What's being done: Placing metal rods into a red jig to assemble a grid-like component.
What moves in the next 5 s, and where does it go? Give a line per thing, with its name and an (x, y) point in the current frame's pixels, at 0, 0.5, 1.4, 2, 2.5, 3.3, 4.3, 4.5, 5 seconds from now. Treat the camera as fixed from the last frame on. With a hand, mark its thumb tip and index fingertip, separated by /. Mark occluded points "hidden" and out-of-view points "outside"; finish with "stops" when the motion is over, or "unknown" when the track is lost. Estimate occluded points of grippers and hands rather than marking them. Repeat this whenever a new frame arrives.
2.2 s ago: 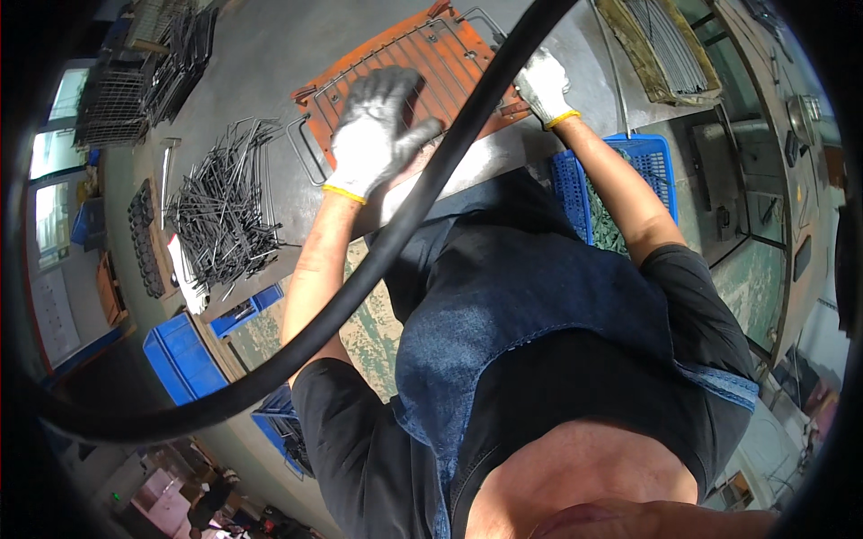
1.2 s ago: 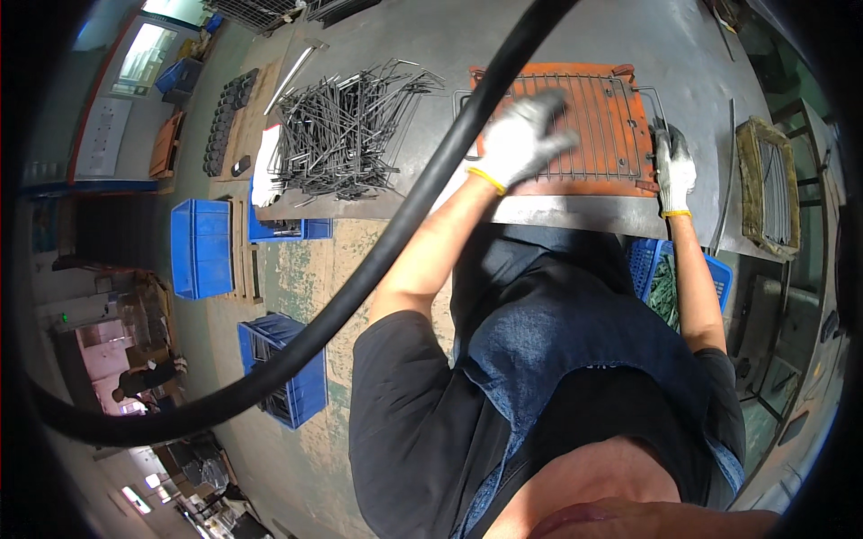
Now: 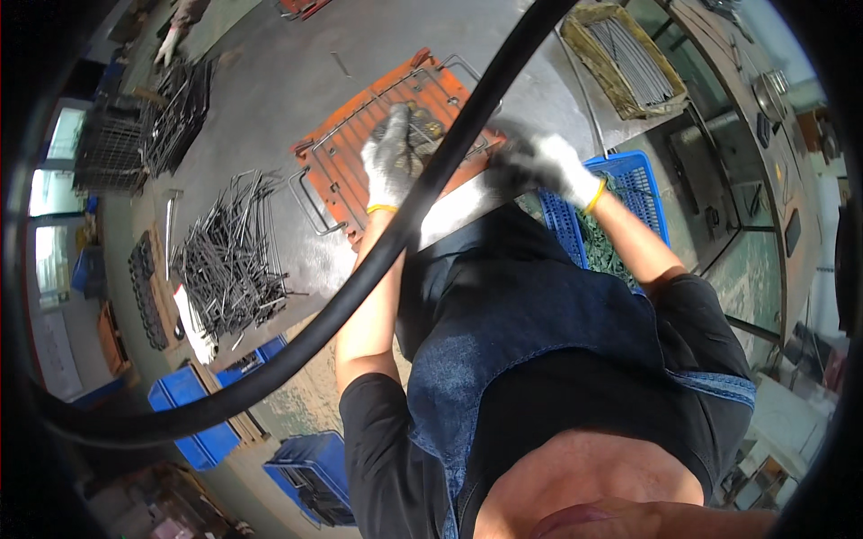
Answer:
bent metal rod: (429, 131) (464, 113) (466, 106) (444, 110) (439, 98) stops
bent metal rod: hidden hidden hidden hidden hidden hidden (361, 216) (322, 219) (356, 206)
left hand: (397, 110)/(411, 111) (447, 109)/(451, 116) (467, 110)/(448, 90) (434, 107)/(421, 93) (198, 277)/(205, 289) (170, 285)/(174, 285) (345, 207)/(349, 204) (334, 218)/(322, 206) (355, 219)/(337, 207)
right hand: (504, 148)/(498, 123) (487, 145)/(480, 140) (492, 139)/(506, 104) (498, 134)/(490, 117) (498, 122)/(488, 109) (497, 109)/(491, 92) (419, 200)/(410, 203) (415, 229)/(404, 224) (420, 222)/(401, 207)

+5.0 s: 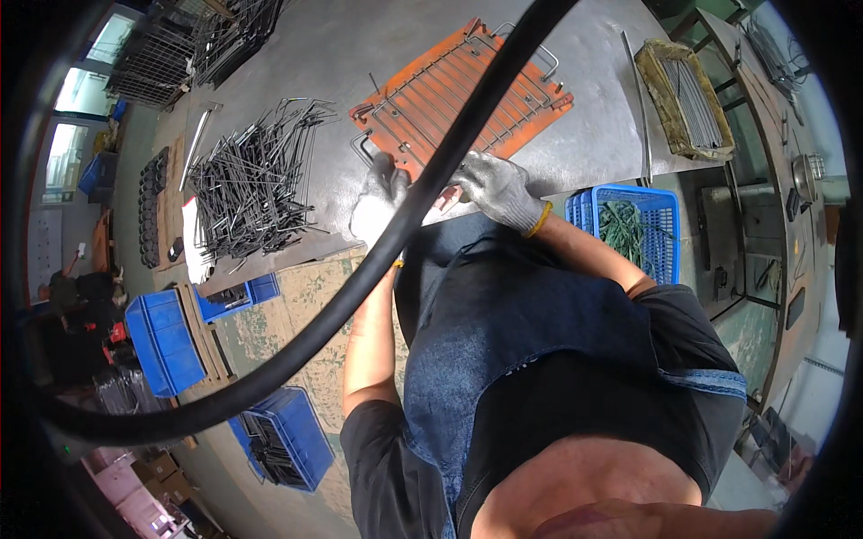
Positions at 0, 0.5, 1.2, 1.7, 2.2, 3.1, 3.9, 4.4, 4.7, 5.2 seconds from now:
red jig with wire grid: (461, 110) (461, 110) (463, 104) (450, 120) (453, 122) (471, 78) outside stops
left hand: (397, 172)/(381, 156) (428, 147)/(418, 126) (430, 142)/(415, 126) (429, 144)/(417, 131) (402, 122)/(384, 105) (430, 154)/(443, 166) (504, 56)/(495, 60) (415, 173)/(403, 152) (418, 160)/(403, 139) (417, 153)/(397, 132)
right hand: (461, 190)/(446, 171) (453, 194)/(443, 177) (420, 113)/(409, 98) (385, 90)/(396, 78) (580, 20)/(567, 17) (607, 134)/(599, 123) (597, 144)/(586, 130) (565, 102)/(559, 96) (549, 83)/(546, 79) (548, 77)/(549, 76)

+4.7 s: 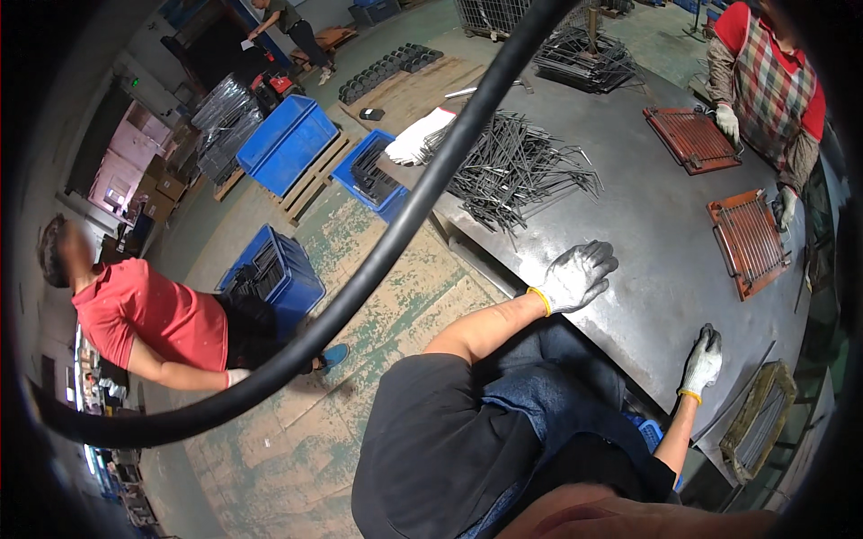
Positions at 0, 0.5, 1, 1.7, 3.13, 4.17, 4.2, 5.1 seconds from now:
red jig with wire grid: (692, 139) (692, 139) (692, 139) (692, 139) (692, 139) (656, 164) (648, 158) (666, 264)
left hand: (606, 285)/(615, 265) (609, 281)/(615, 256) (608, 277)/(614, 256) (609, 275)/(614, 257) (497, 154)/(489, 134) (620, 176)/(632, 187) (618, 172)/(631, 182) (582, 225)/(592, 234)
right hand: (707, 330)/(708, 326) (711, 326)/(711, 326) (712, 325)/(711, 321) (714, 324)/(714, 319) (706, 331)/(708, 328) (688, 339)/(704, 325) (686, 336)/(701, 322) (700, 341)/(719, 332)

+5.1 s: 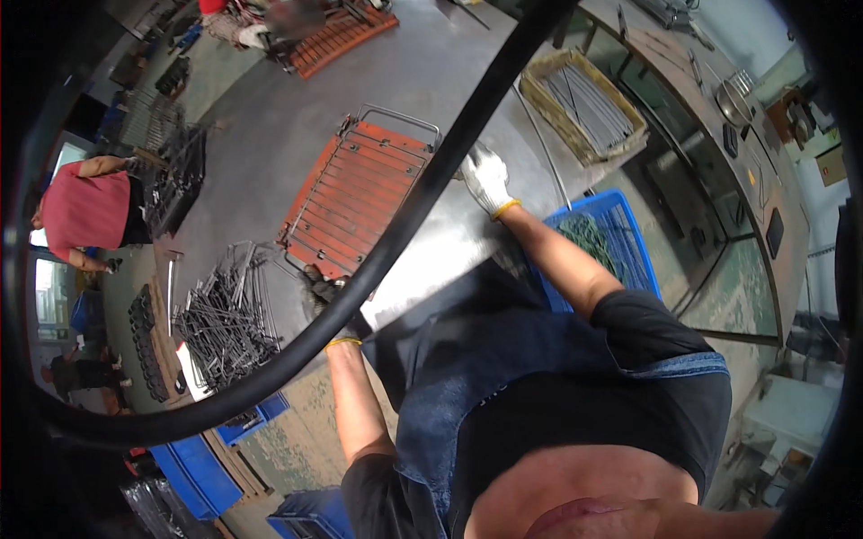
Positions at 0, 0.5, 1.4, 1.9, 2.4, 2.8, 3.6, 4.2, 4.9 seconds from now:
red jig with wire grid: (357, 199) (361, 228) (377, 223) (379, 222) (374, 224) (364, 225) (377, 212) (372, 221) (372, 221)
bundle of straight metal rods: hidden hidden (575, 94) (578, 91) (600, 78) (602, 78) (503, 141) (445, 235) (428, 237)
left hand: (298, 276)/(308, 270) (299, 298)/(310, 286) (310, 291)/(321, 285) (305, 293)/(319, 284) (299, 287)/(307, 278) (292, 289)/(307, 296) (301, 276)/(298, 271) (446, 248)/(438, 232) (428, 243)/(424, 227)
right hand: (458, 170)/(456, 145) (543, 153)/(541, 145) (582, 107)/(582, 104) (578, 97)/(579, 96) (591, 90)/(585, 92) (596, 97)/(589, 95) (501, 152)/(489, 150) (448, 248)/(448, 240) (443, 244)/(437, 238)

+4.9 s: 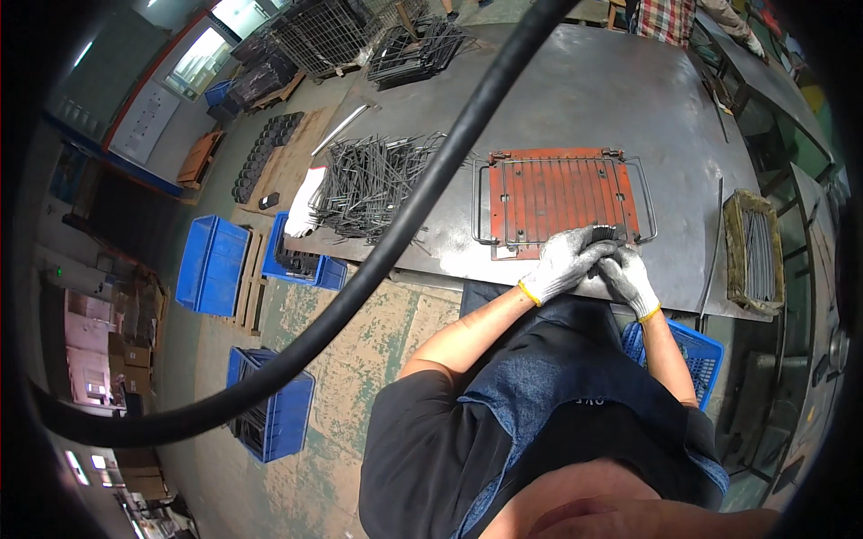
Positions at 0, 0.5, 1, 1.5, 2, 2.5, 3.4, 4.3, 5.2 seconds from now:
bundle of straight metal rods: (603, 247) (617, 240) (603, 273) (582, 232) (588, 199) (594, 197) (602, 209) (566, 203) (555, 210)
left hand: (610, 247)/(610, 236) (619, 251)/(617, 235) (610, 275)/(620, 263) (603, 238)/(602, 236) (586, 186)/(594, 197) (599, 196)/(577, 195) (609, 207)/(617, 184) (577, 198)/(587, 171) (534, 215)/(545, 192)
right hand: (603, 262)/(600, 255) (600, 269)/(599, 256) (598, 287)/(593, 267) (582, 273)/(579, 266) (583, 232)/(568, 218) (590, 225)/(576, 214) (631, 218)/(644, 199) (631, 218)/(644, 202) (645, 214)/(650, 207)

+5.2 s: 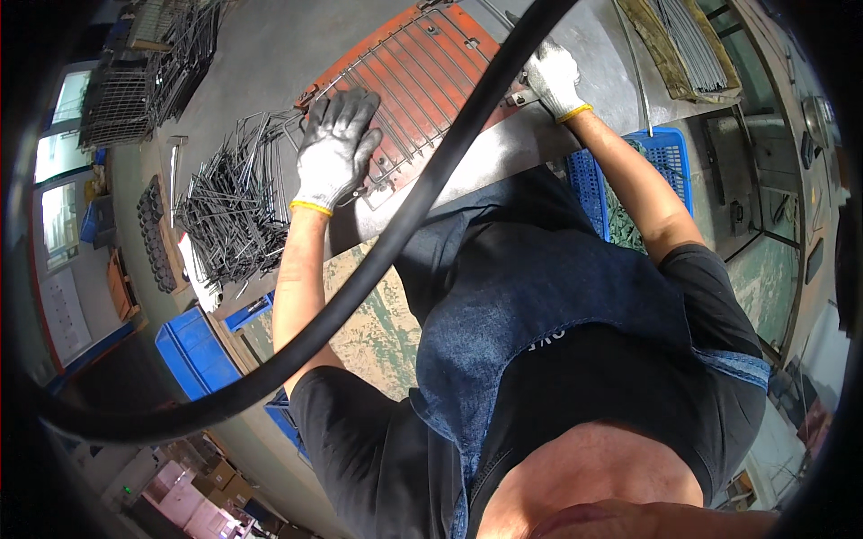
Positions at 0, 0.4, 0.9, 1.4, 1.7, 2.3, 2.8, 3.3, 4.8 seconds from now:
bundle of straight metal rods: (402, 108) (400, 104) (402, 108) (411, 96) (407, 96) (412, 90) (413, 93) (409, 92) (408, 100)
left hand: (381, 130)/(377, 97) (404, 114)/(395, 78) (379, 130)/(365, 92) (376, 123)/(357, 100) (385, 122)/(371, 89) (370, 96)/(348, 77) (366, 102)/(344, 85) (402, 125)/(382, 97) (463, 166)/(467, 144)

